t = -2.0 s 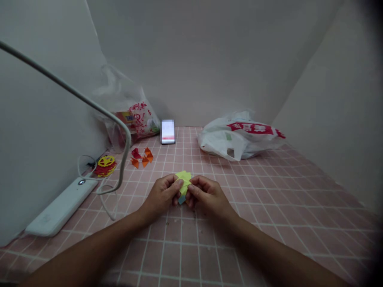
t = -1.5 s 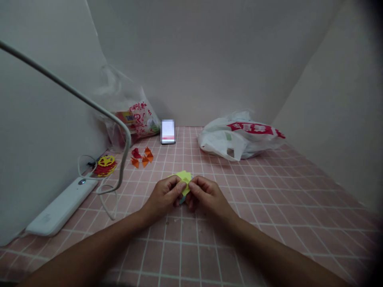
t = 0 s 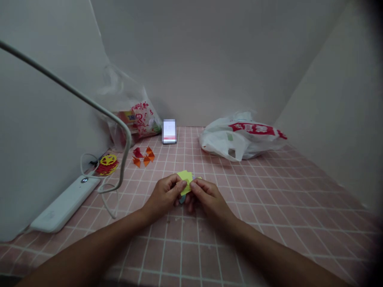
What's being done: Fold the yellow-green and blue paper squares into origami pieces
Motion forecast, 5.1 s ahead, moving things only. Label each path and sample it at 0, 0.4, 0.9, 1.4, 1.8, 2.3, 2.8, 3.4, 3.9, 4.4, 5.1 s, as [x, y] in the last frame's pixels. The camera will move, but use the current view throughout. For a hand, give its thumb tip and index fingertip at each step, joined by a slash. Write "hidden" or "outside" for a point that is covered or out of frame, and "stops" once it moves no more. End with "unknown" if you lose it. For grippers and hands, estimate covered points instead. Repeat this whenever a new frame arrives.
left hand: [188, 182]/[182, 192] [186, 178]/[182, 191] [187, 182]/[179, 191] [183, 183]/[188, 179] [188, 185]/[185, 189] [190, 185]/[185, 187] [188, 185]/[185, 187] [188, 184]/[185, 183] [184, 186]/[183, 185] [187, 185]/[184, 184] [185, 184]/[183, 181]
right hand: [188, 183]/[189, 195] [186, 186]/[189, 196] [187, 184]/[189, 195] [191, 181]/[192, 190] [187, 186]/[190, 190] [188, 184]/[192, 190] [190, 186]/[190, 185] [191, 186]/[190, 185] [191, 188]/[190, 188] [191, 188]/[190, 188] [192, 184]/[192, 186]

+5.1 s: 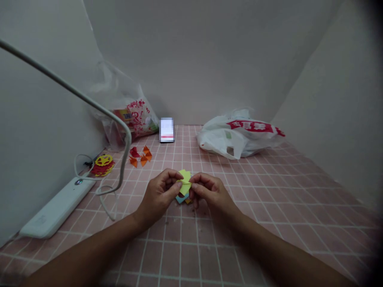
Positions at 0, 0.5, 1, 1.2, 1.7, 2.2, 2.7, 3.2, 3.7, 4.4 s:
left hand: [184, 184]/[182, 180] [183, 184]/[182, 184] [183, 186]/[184, 185] [184, 186]/[183, 182] [186, 186]/[184, 178] [186, 185]/[184, 185] [188, 186]/[187, 187] [188, 184]/[187, 187] [185, 181]/[186, 190] [188, 183]/[183, 188]
right hand: [190, 184]/[191, 185] [190, 185]/[191, 187] [189, 183]/[190, 189] [189, 183]/[192, 189] [190, 182]/[191, 189] [192, 185]/[190, 190] [190, 184]/[190, 192] [191, 186]/[191, 195] [189, 184]/[191, 192] [187, 183]/[191, 192]

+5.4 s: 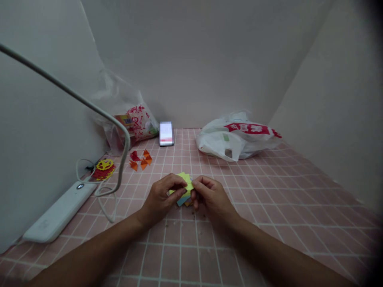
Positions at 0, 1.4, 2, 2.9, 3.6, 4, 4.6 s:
left hand: [184, 189]/[185, 188] [183, 187]/[178, 187] [182, 184]/[176, 185] [184, 186]/[179, 187] [181, 189]/[177, 188] [183, 184]/[177, 178] [184, 186]/[177, 174]
right hand: [191, 181]/[194, 190] [187, 186]/[190, 195] [185, 186]/[187, 193] stops

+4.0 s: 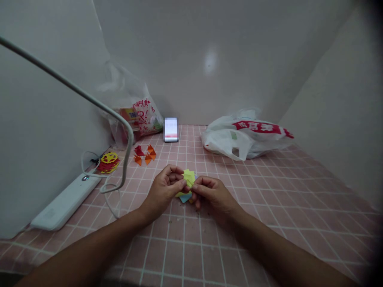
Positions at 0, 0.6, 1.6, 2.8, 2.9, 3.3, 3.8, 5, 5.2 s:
left hand: [189, 182]/[182, 174] [190, 183]/[183, 171] [192, 180]/[186, 187] [192, 181]/[186, 188] [192, 181]/[185, 188] [192, 182]/[186, 188] [193, 187]/[191, 192] [193, 183]/[186, 189] [193, 183]/[187, 189]

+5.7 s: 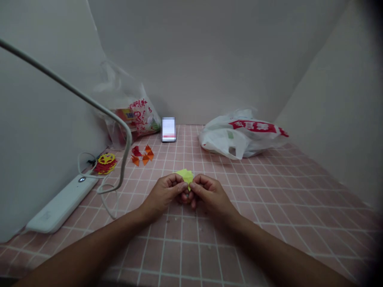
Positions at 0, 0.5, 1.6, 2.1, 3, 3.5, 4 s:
left hand: [192, 184]/[185, 189] [192, 183]/[185, 190] [190, 187]/[187, 196] [190, 190]/[188, 200] [184, 176]/[181, 185] [188, 181]/[181, 188] [187, 183]/[182, 188]

